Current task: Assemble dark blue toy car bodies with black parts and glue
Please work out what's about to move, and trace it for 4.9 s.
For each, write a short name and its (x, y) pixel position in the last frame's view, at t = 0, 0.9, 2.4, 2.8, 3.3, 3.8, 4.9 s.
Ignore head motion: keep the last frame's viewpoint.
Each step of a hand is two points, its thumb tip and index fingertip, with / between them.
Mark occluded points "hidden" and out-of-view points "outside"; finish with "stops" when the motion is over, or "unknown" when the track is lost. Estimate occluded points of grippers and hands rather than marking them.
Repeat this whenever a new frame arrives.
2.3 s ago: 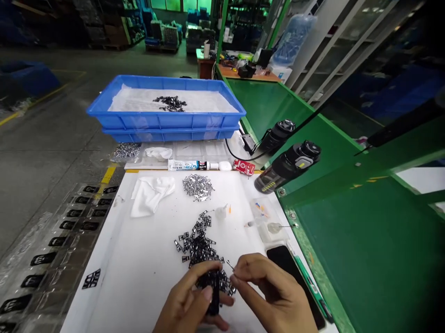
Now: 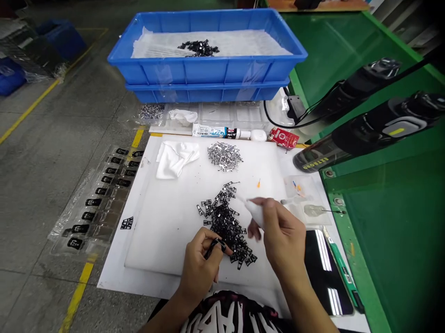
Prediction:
white needle-tip glue bottle: (256, 212) (261, 234) (262, 237) (261, 237) (261, 237) (261, 201) (246, 201)
thin metal rod: (334, 212) (334, 212) (334, 212) (334, 212) (334, 212) (334, 212) (260, 233)
right hand: (261, 199)/(253, 199) (252, 217)/(257, 238) (255, 219)/(263, 243) (253, 220)/(262, 243) (252, 220)/(264, 244) (255, 207)/(259, 198) (265, 228)/(270, 216)

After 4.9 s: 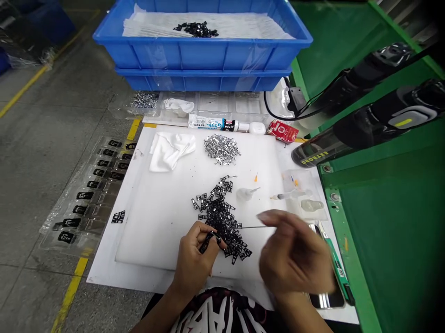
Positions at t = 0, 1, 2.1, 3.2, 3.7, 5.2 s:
thin metal rod: (257, 227) (228, 227) hidden (327, 204) stops
clear syringe with orange tip: (288, 195) (288, 195) (288, 195) (289, 197) (250, 227) (249, 231)
left hand: (218, 233)/(215, 236) (216, 234)/(216, 234) (216, 232)/(213, 235) (205, 222)/(216, 211) (210, 233)/(214, 212) (209, 232)/(212, 210)
right hand: (263, 222)/(268, 209) (242, 221)/(248, 212) (433, 248)/(438, 234) (283, 193)/(285, 191) (293, 197)/(262, 227) (280, 211)/(254, 231)

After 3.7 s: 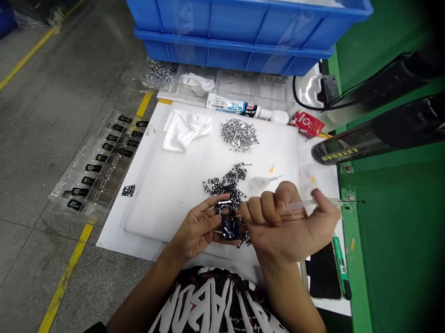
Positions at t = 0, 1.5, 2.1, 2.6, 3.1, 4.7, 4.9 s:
dark blue toy car body: (229, 222) (228, 219) (227, 217) (224, 214) (224, 214) (223, 212) (224, 216)
clear syringe with orange tip: (285, 208) (277, 215) (278, 230) (277, 220) (274, 220) (300, 207) (300, 207)
right hand: (332, 184)/(288, 213) (310, 200)/(276, 217) (331, 230)/(277, 241) (312, 198)/(281, 214) (309, 201)/(278, 219) unknown

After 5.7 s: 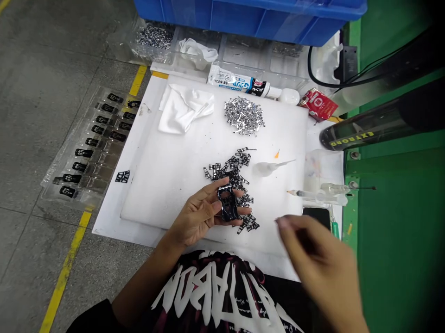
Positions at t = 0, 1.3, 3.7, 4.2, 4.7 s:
dark blue toy car body: (118, 137) (118, 137) (118, 137) (119, 135) (108, 129)
left hand: (223, 203)/(230, 179) (225, 201)/(226, 180) (234, 243)/(246, 226) (116, 122)/(111, 119) (102, 107)/(97, 105)

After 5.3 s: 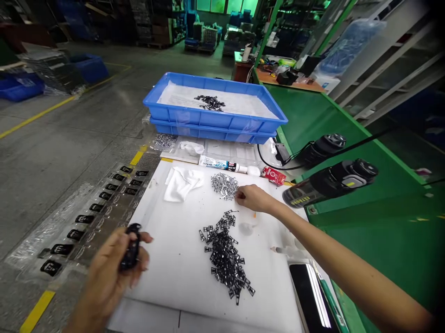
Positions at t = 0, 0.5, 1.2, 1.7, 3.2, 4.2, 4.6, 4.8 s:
dark blue toy car body: (130, 248) (231, 280) (240, 284) (239, 285) (229, 279) (217, 275) stops
white needle-tip glue bottle: (245, 228) (245, 228) (245, 228) (245, 228) (245, 228) (260, 256) (261, 261) (258, 261)
small silver part: (236, 197) (269, 274) (236, 269) (234, 269) (228, 268) hidden hidden hidden
left hand: (133, 232)/(135, 237) (229, 262)/(233, 255) (235, 268)/(238, 273) (233, 272)/(239, 273) (228, 268)/(232, 273) (225, 270)/(227, 275) stops
right hand: (232, 199)/(234, 195) (281, 269)/(278, 264) (243, 270)/(242, 270) (243, 279)/(236, 276) (244, 271)/(245, 257) (251, 238)/(260, 253) (254, 243)/(260, 263) (252, 242)/(259, 264)

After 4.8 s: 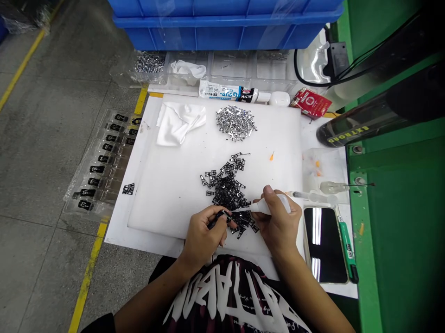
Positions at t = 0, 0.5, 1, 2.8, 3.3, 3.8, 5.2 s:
white needle-tip glue bottle: (270, 204) (265, 206) (266, 206) (258, 167) stops
thin metal rod: (361, 184) (361, 184) (361, 184) (361, 184) (324, 193) (280, 203) (242, 208)
right hand: (265, 186)/(270, 208) (260, 187)/(264, 208) (263, 188)/(267, 209) (255, 183)/(271, 163) unknown

